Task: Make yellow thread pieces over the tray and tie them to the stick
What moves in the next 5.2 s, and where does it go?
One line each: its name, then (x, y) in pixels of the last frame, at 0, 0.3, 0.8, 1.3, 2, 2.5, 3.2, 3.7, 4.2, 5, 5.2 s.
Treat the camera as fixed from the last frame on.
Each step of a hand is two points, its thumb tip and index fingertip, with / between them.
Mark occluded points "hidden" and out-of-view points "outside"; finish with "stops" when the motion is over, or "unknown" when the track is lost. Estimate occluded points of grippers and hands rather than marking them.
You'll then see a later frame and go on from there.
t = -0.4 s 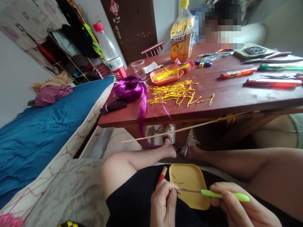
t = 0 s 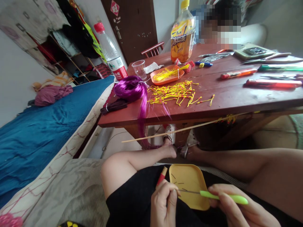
green-handled awl: hidden hidden (239, 96) (231, 96) stops
thin brown thread-wrapped wire: (179, 190) (179, 191) hidden hidden (181, 189) (179, 186) stops

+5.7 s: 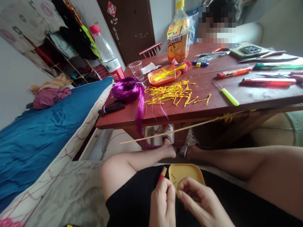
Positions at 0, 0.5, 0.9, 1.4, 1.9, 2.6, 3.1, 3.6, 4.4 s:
right hand: (177, 189)/(180, 197) (181, 190)/(183, 201) (180, 190)/(185, 200) (180, 189)/(185, 200) (181, 188)/(186, 200) (181, 189)/(186, 201) (180, 191)/(183, 202) (180, 189)/(181, 198) (182, 189)/(182, 195)

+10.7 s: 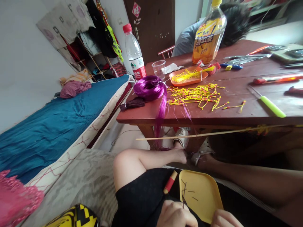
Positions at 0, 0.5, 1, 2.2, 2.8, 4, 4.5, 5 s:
red lighter: (296, 91) outside hidden (204, 195) (205, 195) hidden hidden outside
thin brown thread-wrapped wire: hidden hidden (190, 191) (195, 197) (195, 196) hidden (190, 188) (200, 196)
yellow thread piece with red tips: (242, 107) (242, 107) (242, 107) (242, 107) (242, 107) hidden hidden (211, 208)

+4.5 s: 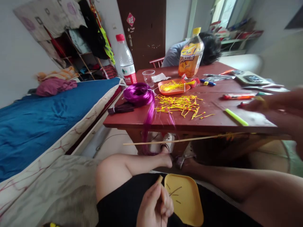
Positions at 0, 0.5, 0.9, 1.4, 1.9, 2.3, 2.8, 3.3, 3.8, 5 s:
thin brown thread-wrapped wire: (172, 192) (180, 199) (187, 200) (189, 203) (189, 202) (187, 191) (187, 178) hidden hidden (183, 179)
yellow thread piece with red tips: hidden (191, 210) (196, 212) (199, 207) (201, 202) (192, 191) (187, 182) (186, 183) (195, 222) hidden
left hand: (160, 184)/(161, 208) (172, 191)/(175, 202) (187, 210)/(187, 220) (190, 212)/(191, 220) (191, 213)/(192, 222) (189, 203)/(186, 211) (188, 198)/(186, 207) (180, 193)/(181, 195) outside (189, 210)/(191, 219)

